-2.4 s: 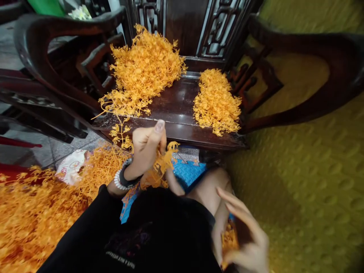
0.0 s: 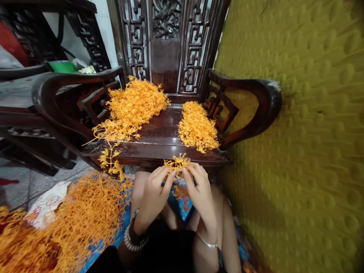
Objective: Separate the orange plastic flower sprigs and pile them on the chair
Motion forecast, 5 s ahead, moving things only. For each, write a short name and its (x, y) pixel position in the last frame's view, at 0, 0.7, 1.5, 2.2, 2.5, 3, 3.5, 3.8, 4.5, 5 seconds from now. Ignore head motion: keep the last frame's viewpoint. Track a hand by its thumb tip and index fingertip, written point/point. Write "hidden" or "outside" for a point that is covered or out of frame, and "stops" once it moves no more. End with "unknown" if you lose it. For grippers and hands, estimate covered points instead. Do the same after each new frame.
orange plastic flower sprig: (178, 171) (169, 184) (158, 213) (175, 185) (174, 187) (180, 192) (179, 195) (179, 199) (182, 203) (182, 201)
left hand: (173, 174)/(177, 173) (155, 167)/(161, 174) (130, 177)/(146, 185) (171, 177)/(175, 177) (172, 174)/(176, 183) (186, 183)/(183, 193) (181, 180)/(175, 197) (181, 184)/(177, 203) (186, 190)/(184, 208) (186, 191)/(183, 205)
right hand: (184, 170)/(181, 175) (167, 190)/(177, 208) (155, 222)/(165, 234) (172, 190)/(168, 185) (184, 186)/(185, 181) (193, 180)/(192, 185) (188, 188)/(184, 197) (194, 190)/(191, 205) (214, 187)/(200, 182) (195, 191)/(186, 185)

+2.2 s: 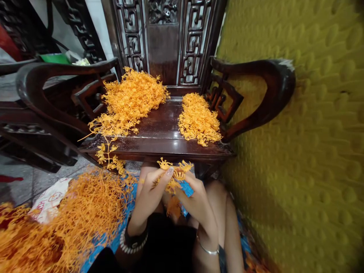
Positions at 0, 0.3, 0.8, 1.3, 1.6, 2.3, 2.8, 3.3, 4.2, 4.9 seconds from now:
orange plastic flower sprig: (175, 178) (173, 181) (180, 186) (178, 188) (178, 193) (182, 197) (182, 195) (190, 199) (163, 180) (167, 179)
left hand: (170, 170)/(175, 170) (171, 167)/(176, 177) (186, 176)/(183, 187) (180, 173)/(174, 191) (180, 177)/(176, 197) (186, 184)/(184, 202) (186, 184)/(183, 199) (193, 184)/(188, 209) (165, 162)/(172, 177) (169, 166)/(176, 176)
right hand: (171, 184)/(167, 178) (184, 179)/(185, 174) (193, 173)/(192, 178) (188, 182)/(184, 191) (195, 183)/(192, 199) (216, 180)/(201, 175) (195, 184)/(186, 178) (232, 185)/(213, 197) (195, 123)/(197, 118) (190, 125)/(190, 127)

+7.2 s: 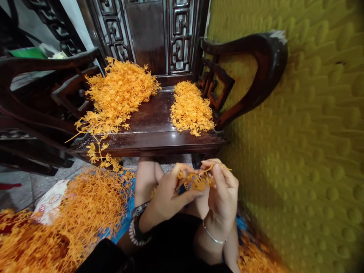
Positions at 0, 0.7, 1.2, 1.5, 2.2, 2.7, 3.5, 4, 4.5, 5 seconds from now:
orange plastic flower sprig: (199, 180) (193, 207) (201, 192) (183, 182) (186, 186) (210, 189) (199, 179) (194, 171) (187, 192) (187, 216)
left hand: (201, 187)/(196, 175) (188, 214)/(181, 224) (159, 216)/(157, 235) (160, 195)/(171, 183) (184, 193)/(181, 203) (160, 157)/(157, 167) (188, 138)/(193, 133) (183, 171)/(183, 174) (159, 167)/(164, 178) (99, 159)/(111, 169)
right hand: (213, 166)/(203, 167) (215, 192)/(199, 203) (234, 181)/(216, 185) (188, 171)/(172, 165) (190, 172)/(173, 174) (231, 198)/(217, 213) (229, 169)/(211, 167) (208, 160)/(194, 151) (177, 172)/(178, 178) (174, 183)/(170, 189)

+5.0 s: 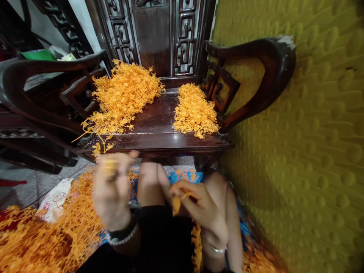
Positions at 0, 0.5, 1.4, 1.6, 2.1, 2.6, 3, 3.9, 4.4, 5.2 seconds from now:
orange plastic flower sprig: (192, 220) (197, 192) (217, 193) (220, 193) (211, 191) (212, 204) (217, 197) (249, 202) (209, 205) (194, 199)
left hand: (108, 160)/(119, 170) (162, 115)/(163, 127) (180, 119)/(181, 121) (189, 125)/(189, 128) (210, 173)/(200, 187) (181, 161)/(177, 176) (182, 141)/(180, 154) (221, 175)/(218, 177) (203, 188)/(201, 198) (154, 161)/(155, 170)
right hand: (179, 185)/(175, 191) (206, 162)/(208, 164) (231, 162)/(230, 165) (232, 161)/(232, 164) (220, 165)/(222, 172) (232, 170)/(227, 181) (264, 177)/(251, 186) (271, 177)/(255, 165) (233, 157)/(223, 169) (245, 170)/(228, 176)

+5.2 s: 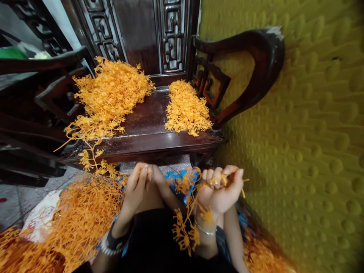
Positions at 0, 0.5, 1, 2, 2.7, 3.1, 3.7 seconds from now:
orange plastic flower sprig: (193, 201) (216, 171) (200, 177) (170, 184) (189, 204) (199, 173) (211, 163)
left hand: (149, 164)/(150, 173) (183, 120)/(180, 115) (197, 161)/(203, 154) (177, 171)/(173, 176) (127, 171)/(128, 179) (145, 131)/(144, 130) (182, 118)/(180, 115)
right hand: (242, 165)/(225, 174) (240, 160)/(233, 153) (198, 156)/(222, 145) (165, 178)/(171, 153) (155, 209)/(156, 218) (205, 165)/(200, 168) (219, 156)/(216, 159)

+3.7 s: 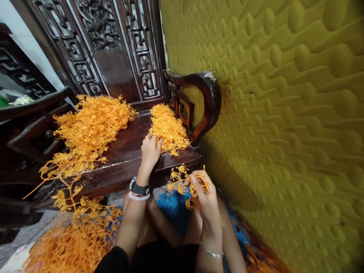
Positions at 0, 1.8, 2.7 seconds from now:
orange plastic flower sprig: (187, 184) (205, 211) (192, 185)
left hand: (160, 141)/(159, 138) (101, 173)/(112, 180) (165, 165)/(170, 167)
right hand: (192, 176)/(191, 179) (222, 206)/(208, 206) (199, 182)/(193, 187)

